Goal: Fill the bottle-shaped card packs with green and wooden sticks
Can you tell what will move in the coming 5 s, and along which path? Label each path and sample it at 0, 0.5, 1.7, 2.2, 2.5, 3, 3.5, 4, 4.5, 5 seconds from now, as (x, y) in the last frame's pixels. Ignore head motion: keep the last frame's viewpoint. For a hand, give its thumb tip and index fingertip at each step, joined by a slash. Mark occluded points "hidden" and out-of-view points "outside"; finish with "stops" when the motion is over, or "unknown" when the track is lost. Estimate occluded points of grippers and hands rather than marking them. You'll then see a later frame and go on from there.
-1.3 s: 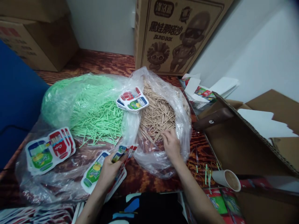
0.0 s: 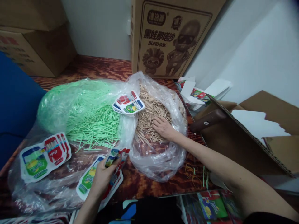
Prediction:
bottle-shaped card pack: (117, 158) (117, 159) (120, 158) (120, 158) (121, 158) (120, 160) (118, 161) (120, 160) (122, 161) (121, 166)
bunch of wooden sticks: hidden hidden (147, 145) (143, 148) (162, 126) (156, 132) (151, 139) (145, 146) (145, 150) (147, 150)
left hand: (120, 159)/(119, 160) (120, 160)/(118, 162) (125, 161)/(124, 159) (125, 162)/(123, 161) (125, 161)/(123, 162) (124, 163)/(123, 163) (122, 164)/(121, 163) (125, 164)/(124, 161) (126, 164)/(126, 162) (125, 170)/(124, 169)
right hand: (156, 127)/(153, 127) (159, 113)/(160, 116) (145, 144)/(146, 143) (142, 148)/(140, 149) (159, 128)/(156, 130) (157, 125)/(154, 126) (149, 132)/(148, 133) (142, 146)/(141, 147) (142, 148)/(139, 151) (142, 148)/(139, 151)

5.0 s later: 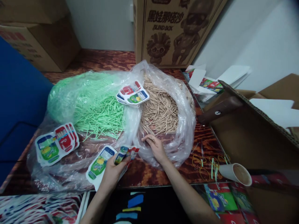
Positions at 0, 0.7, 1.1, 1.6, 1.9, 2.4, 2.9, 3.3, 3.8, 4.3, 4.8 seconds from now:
bottle-shaped card pack: (126, 154) (128, 157) (132, 160) (134, 158) (135, 158) (131, 157) (128, 159) (122, 164) (54, 146) (51, 148) (53, 148)
bunch of wooden sticks: (151, 140) (151, 142) (151, 141) (146, 137) (140, 147) hidden hidden hidden hidden hidden hidden
left hand: (130, 158)/(128, 157) (132, 161)/(131, 163) (132, 163)/(132, 166) (134, 159)/(131, 163) (133, 159)/(132, 160) (130, 156)/(130, 157) (127, 159)/(128, 156) (113, 160)/(114, 154) (48, 145)/(41, 141) (43, 153)/(24, 149) (85, 157)/(82, 149)
right hand: (147, 139)/(143, 141) (146, 139)/(143, 142) (146, 139)/(143, 142) (147, 131)/(145, 133) (137, 149)/(135, 146) (137, 152)/(132, 152) (134, 156)/(130, 156) (130, 159)/(125, 157) (101, 141)/(99, 144) (100, 121)/(100, 124) (116, 126)/(113, 129)

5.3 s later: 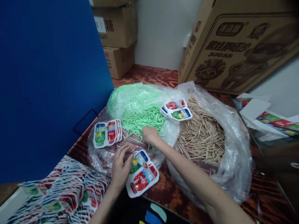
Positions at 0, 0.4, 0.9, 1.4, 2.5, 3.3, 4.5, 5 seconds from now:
bottle-shaped card pack: (142, 172) (142, 172) (142, 172) (142, 172) (145, 174) (142, 173) (137, 164) (138, 161)
bunch of green sticks: hidden (154, 126) (150, 136) (150, 142) (167, 175) (168, 173) (167, 171) (167, 171)
left hand: (132, 154)/(132, 147) (138, 149)/(139, 145) (150, 129)/(144, 121) (153, 127)/(152, 128) (140, 165)/(137, 155) (135, 159)/(135, 160) (128, 154)/(126, 152) (129, 151)/(127, 149)
right hand: (144, 135)/(144, 134) (150, 123)/(151, 124) (147, 133)/(149, 135) (149, 147)/(148, 148) (163, 173)/(159, 176) (163, 171)/(158, 173) stops

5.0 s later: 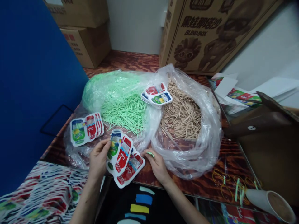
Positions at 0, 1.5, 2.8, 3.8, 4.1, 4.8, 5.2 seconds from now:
bottle-shaped card pack: (120, 151) (137, 152) (147, 153) (150, 157) (152, 158) (143, 158) (139, 157)
bunch of green sticks: (150, 154) (140, 133) hidden hidden hidden hidden hidden
left hand: (110, 143)/(109, 142) (128, 141)/(130, 139) (142, 150)/(145, 149) (150, 151)/(147, 151) (151, 151)/(148, 156) (146, 154)/(143, 157) (142, 152)/(139, 155)
right hand: (147, 154)/(143, 158) (143, 140)/(140, 132) (151, 143)/(155, 148) (154, 144)/(160, 152) (157, 147)/(158, 153) (190, 130)/(187, 130) (189, 132)/(185, 132)

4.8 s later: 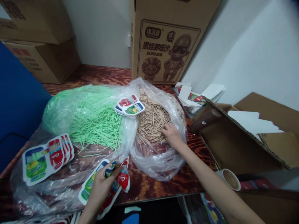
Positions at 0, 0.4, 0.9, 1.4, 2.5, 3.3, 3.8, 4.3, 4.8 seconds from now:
bottle-shaped card pack: (119, 174) (116, 173) (115, 176) (108, 178) (110, 175) (110, 175) (108, 175) (112, 175) (112, 175)
bunch of wooden sticks: hidden hidden hidden hidden (153, 132) (154, 131) (152, 140) (148, 149) (147, 151)
left hand: (123, 168)/(121, 172) (119, 167)/(118, 171) (119, 169)/(117, 173) (113, 173)/(111, 173) (114, 172)/(112, 173) (114, 172)/(112, 173) (113, 172)/(111, 173) (116, 170)/(114, 172) (118, 170)/(115, 172)
right hand: (163, 133)/(161, 134) (163, 135)/(160, 135) (160, 132)/(159, 134) (156, 121)/(158, 124) (152, 132)/(150, 134) (153, 131)/(153, 133) (147, 137)/(147, 139) (144, 148)/(142, 151) (144, 150)/(139, 151)

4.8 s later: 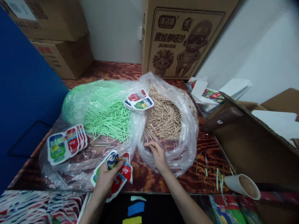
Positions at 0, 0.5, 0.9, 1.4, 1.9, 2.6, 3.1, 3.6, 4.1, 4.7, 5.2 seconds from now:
bottle-shaped card pack: (120, 166) (122, 167) (122, 169) (125, 168) (128, 166) (126, 163) (127, 164) stops
bunch of wooden sticks: (154, 146) (153, 147) (153, 147) (153, 148) (153, 147) (154, 146) (149, 149) (143, 151) (143, 152) (145, 146) (136, 146)
left hand: (125, 161)/(122, 163) (126, 163)/(124, 165) (126, 164)/(125, 165) (130, 164)/(128, 166) (131, 162)/(131, 161) (128, 159)/(127, 162) (131, 159)/(130, 159) (130, 161)/(130, 160) (132, 162)/(132, 160) (131, 162)/(131, 163) (129, 161)/(130, 161)
right hand: (151, 145)/(146, 146) (150, 146)/(146, 147) (150, 146)/(146, 147) (150, 146)/(146, 147) (150, 145)/(146, 147) (152, 144)/(148, 146) (145, 147)/(140, 147) (138, 150)/(133, 150) (139, 151)/(134, 153) (143, 143)/(142, 144) (133, 144)/(132, 147)

